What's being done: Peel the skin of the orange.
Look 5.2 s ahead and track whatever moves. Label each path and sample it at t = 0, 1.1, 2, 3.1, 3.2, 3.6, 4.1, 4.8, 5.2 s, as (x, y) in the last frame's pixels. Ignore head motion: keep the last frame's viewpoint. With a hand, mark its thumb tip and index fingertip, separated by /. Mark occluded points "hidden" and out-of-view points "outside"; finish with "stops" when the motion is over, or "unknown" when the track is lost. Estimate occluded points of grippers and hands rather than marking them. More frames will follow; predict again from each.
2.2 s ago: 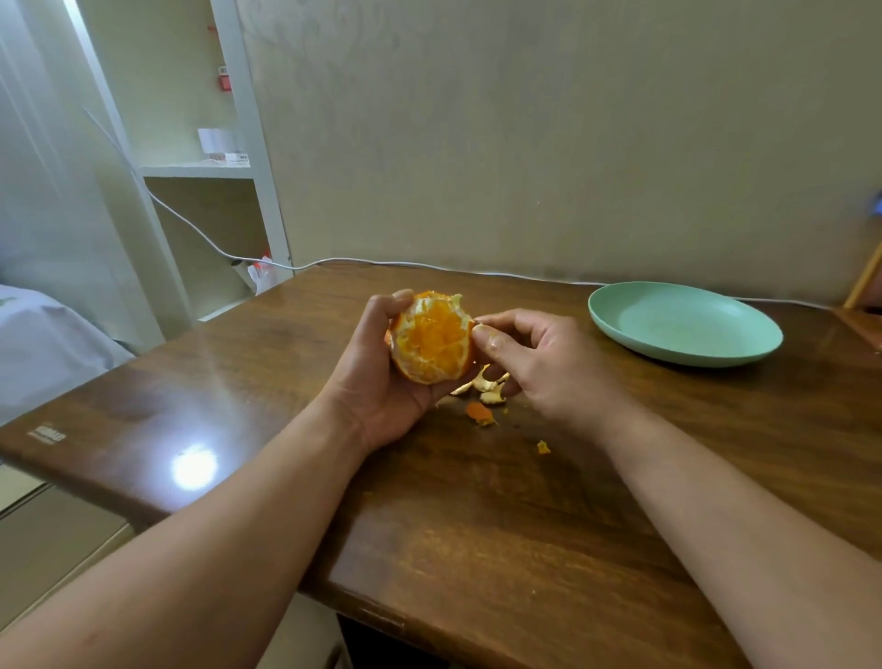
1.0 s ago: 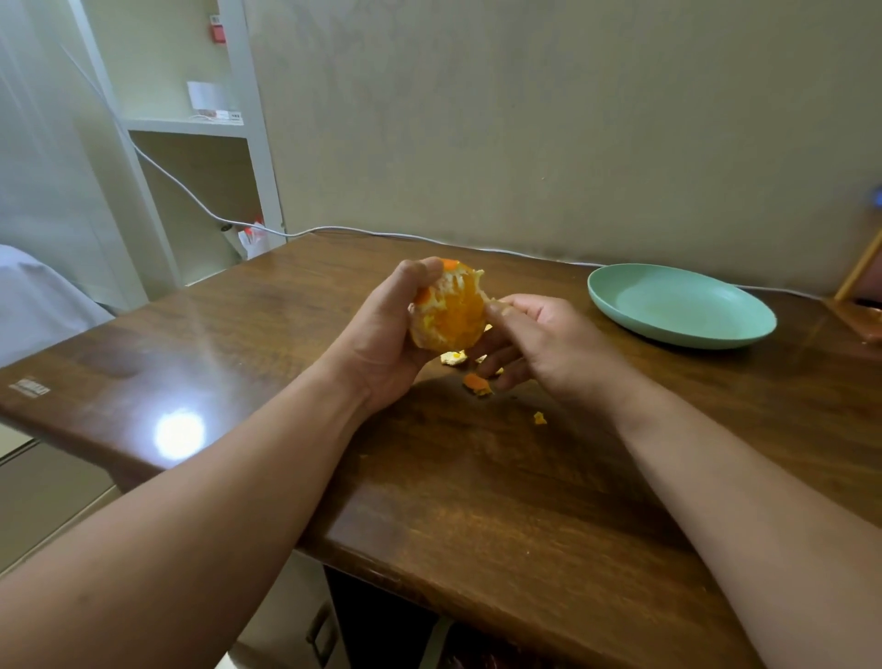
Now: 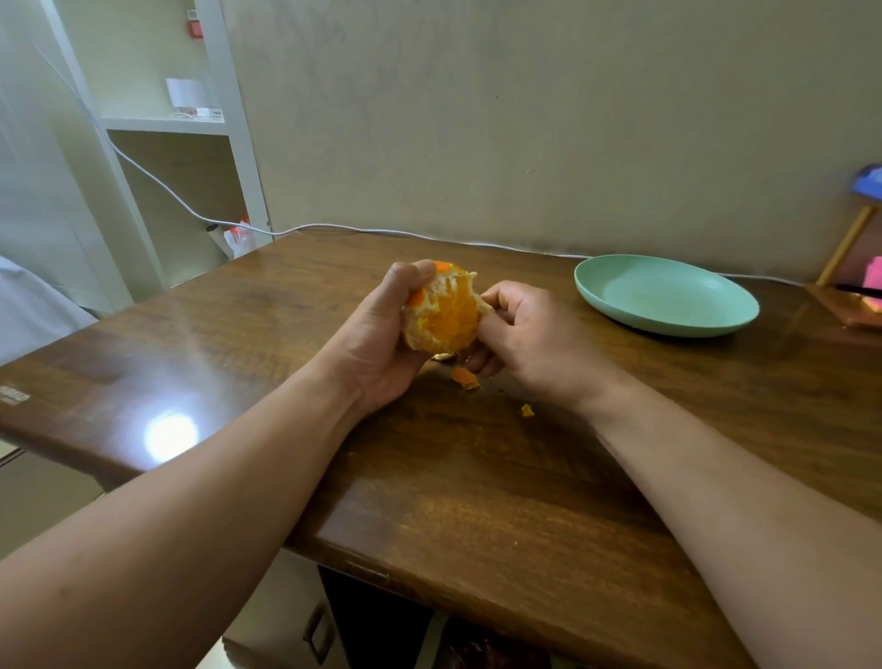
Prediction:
partly peeled orange: (441, 309) (437, 317) (408, 295) (429, 301) (436, 305) (439, 307) (434, 307) (401, 294) (410, 293)
left hand: (434, 269)/(458, 284) (430, 260)/(464, 294) (387, 246)/(422, 271) (412, 250)/(442, 278) (418, 251)/(446, 282) (422, 253)/(442, 274) (421, 251)/(446, 282) (381, 256)/(436, 279) (379, 249)/(423, 268)
right hand: (470, 314)/(469, 326) (484, 303)/(486, 322) (467, 292)/(468, 277) (464, 312)/(469, 312) (468, 314)/(478, 315) (469, 317)/(479, 310) (461, 315)/(467, 318) (491, 305)/(478, 297) (457, 313)/(456, 299)

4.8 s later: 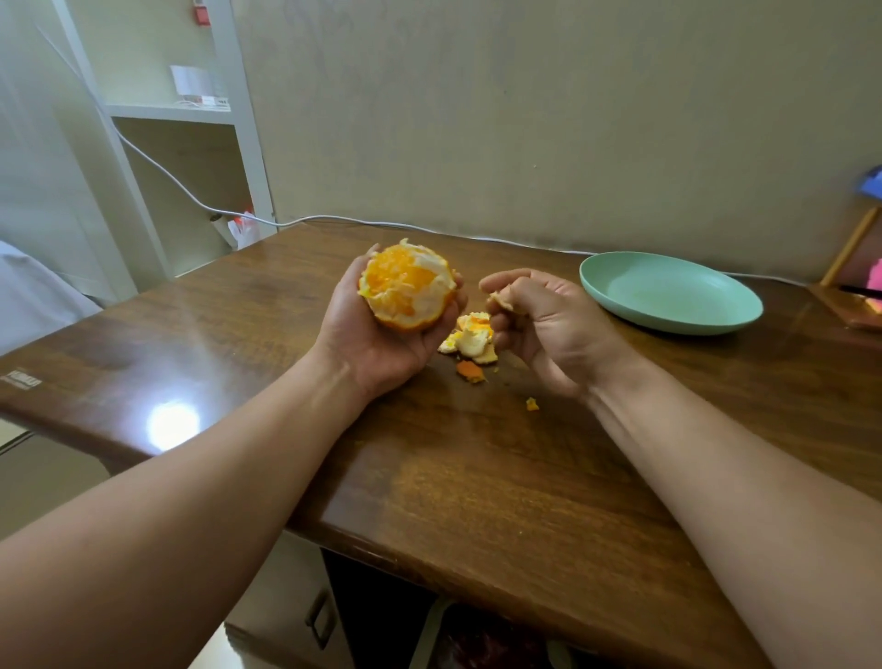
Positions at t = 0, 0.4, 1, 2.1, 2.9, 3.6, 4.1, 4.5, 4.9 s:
partly peeled orange: (408, 287) (417, 287) (424, 290) (449, 302) (449, 302) (441, 298) (422, 286) (432, 298) (441, 304)
left hand: (389, 249)/(443, 273) (388, 242)/(430, 262) (404, 244)/(442, 266) (430, 244)/(473, 282) (434, 248)/(471, 286) (425, 245)/(467, 280) (394, 240)/(441, 268) (414, 245)/(455, 278) (426, 248)/(465, 288)
right hand: (498, 300)/(485, 291) (464, 307)/(463, 293) (461, 307)/(462, 288) (489, 300)/(481, 304) (487, 298)/(478, 299) (491, 296)/(487, 300) (480, 291)/(470, 291) (485, 297)/(472, 300) (476, 313)/(476, 305)

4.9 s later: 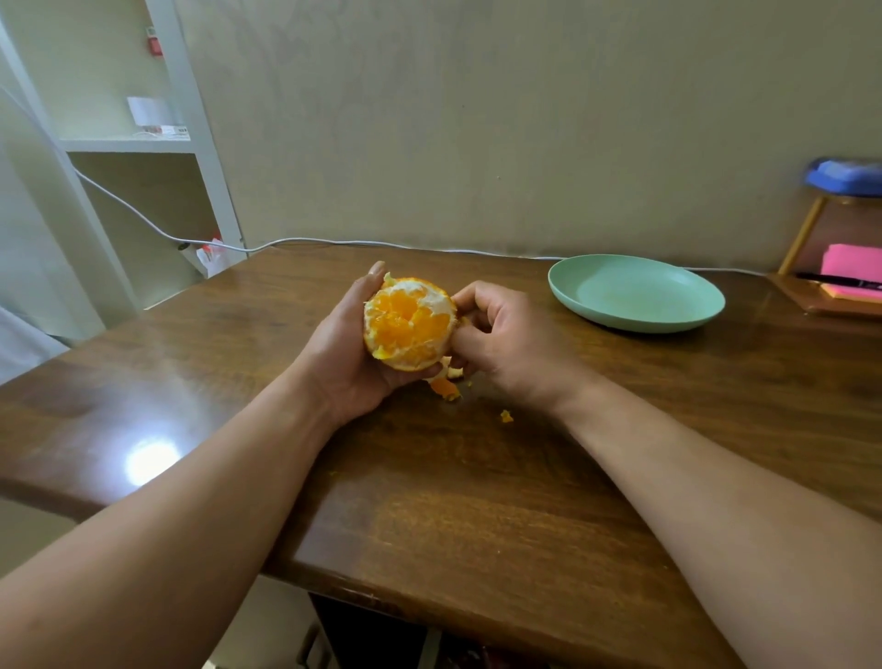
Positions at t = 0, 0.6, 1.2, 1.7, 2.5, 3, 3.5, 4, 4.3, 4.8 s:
partly peeled orange: (409, 323) (386, 304) (406, 295) (418, 306) (407, 334) (411, 334) (411, 332) (380, 317) (400, 323) (401, 328)
left hand: (390, 269)/(433, 305) (346, 279)/(410, 290) (375, 278)/(425, 285) (384, 284)/(428, 290) (400, 278)/(438, 309) (407, 278)/(434, 304) (406, 277)/(437, 306) (369, 263)/(410, 292) (383, 280)/(422, 295) (394, 272)/(437, 311)
right hand: (444, 330)/(444, 321) (418, 339)/(426, 310) (431, 314)/(440, 274) (451, 324)/(457, 265) (438, 327)/(425, 298) (450, 322)/(435, 314) (452, 323)/(439, 318) (477, 296)/(458, 286) (456, 313)/(440, 305) (447, 324)/(437, 314)

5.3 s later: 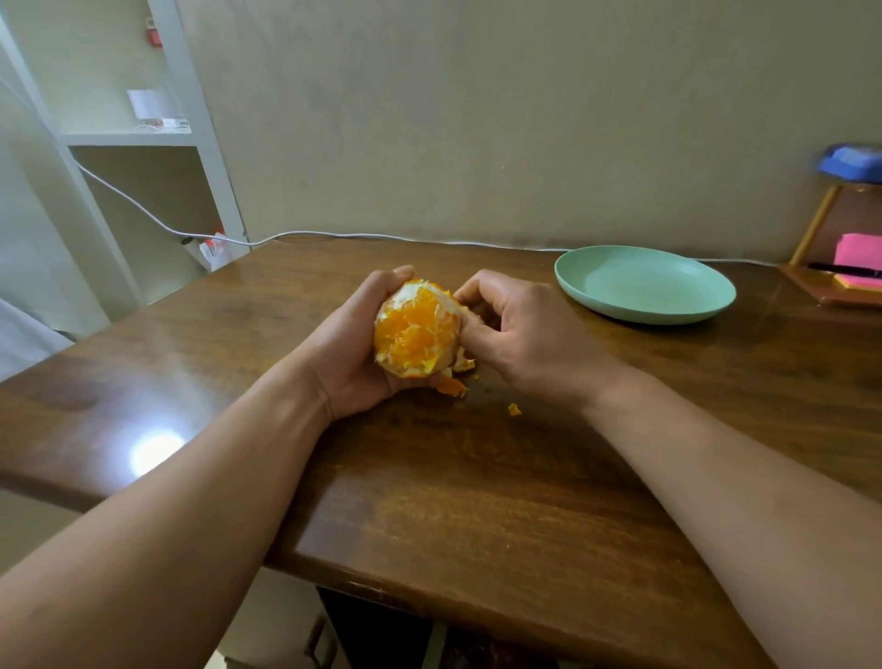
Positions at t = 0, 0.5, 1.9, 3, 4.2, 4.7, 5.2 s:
partly peeled orange: (418, 330) (429, 319) (428, 288) (415, 286) (414, 293) (430, 293) (439, 293)
left hand: (420, 273)/(458, 311) (409, 257)/(457, 296) (459, 297)/(443, 302) (451, 299)/(396, 276) (443, 287)/(415, 301) (470, 316)/(423, 285) (463, 307)/(433, 290)
right hand: (452, 319)/(454, 321) (460, 306)/(460, 315) (465, 304)/(462, 325) (442, 297)/(439, 276) (453, 299)/(428, 333) (472, 304)/(435, 330) (458, 312)/(437, 330)

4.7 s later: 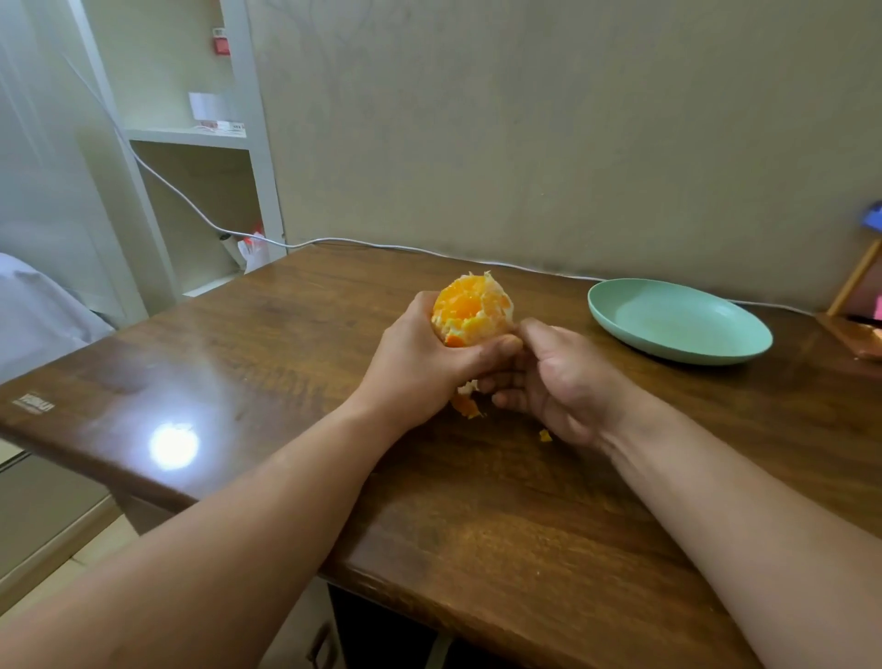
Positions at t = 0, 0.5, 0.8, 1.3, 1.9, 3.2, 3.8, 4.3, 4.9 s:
left hand: (512, 339)/(465, 305) (506, 331)/(474, 310) (503, 324)/(471, 310) (501, 315)/(476, 318) (489, 310)/(484, 325) (488, 306)/(486, 320) (479, 295)/(483, 313) (481, 295)/(488, 314) (473, 290)/(490, 311)
right hand: (511, 327)/(473, 349) (498, 334)/(477, 349) (497, 331)/(477, 344) (507, 322)/(486, 345) (509, 328)/(496, 347) (501, 325)/(494, 322) (508, 318)/(494, 323) (513, 304)/(500, 309) (509, 313)/(498, 307)

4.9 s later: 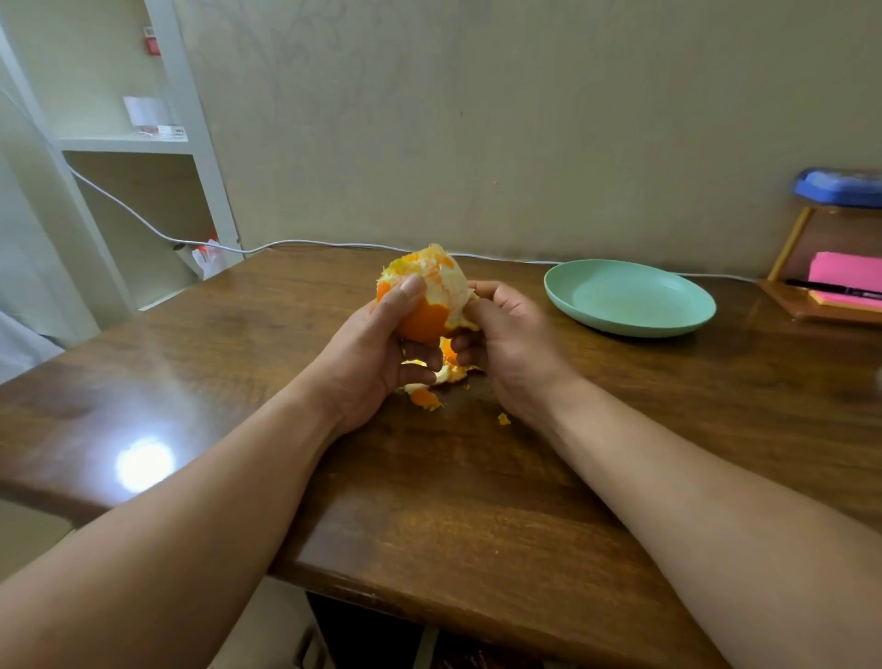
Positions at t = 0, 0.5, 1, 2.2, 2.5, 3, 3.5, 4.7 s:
partly peeled orange: (423, 292) (422, 291) (377, 265) (388, 282) (416, 297) (426, 292) (436, 291) (437, 301)
left hand: (418, 283)/(443, 303) (420, 284)/(450, 300) (356, 256)/(415, 279) (388, 269)/(422, 297) (433, 320)/(433, 309) (456, 330)/(417, 279) (462, 331)/(419, 272) (393, 290)/(428, 299)
right hand: (461, 302)/(450, 297) (459, 302)/(448, 306) (465, 308)/(442, 316) (446, 317)/(427, 310) (445, 306)/(442, 311) (455, 304)/(438, 314) (465, 303)/(446, 319) (467, 319)/(458, 327)

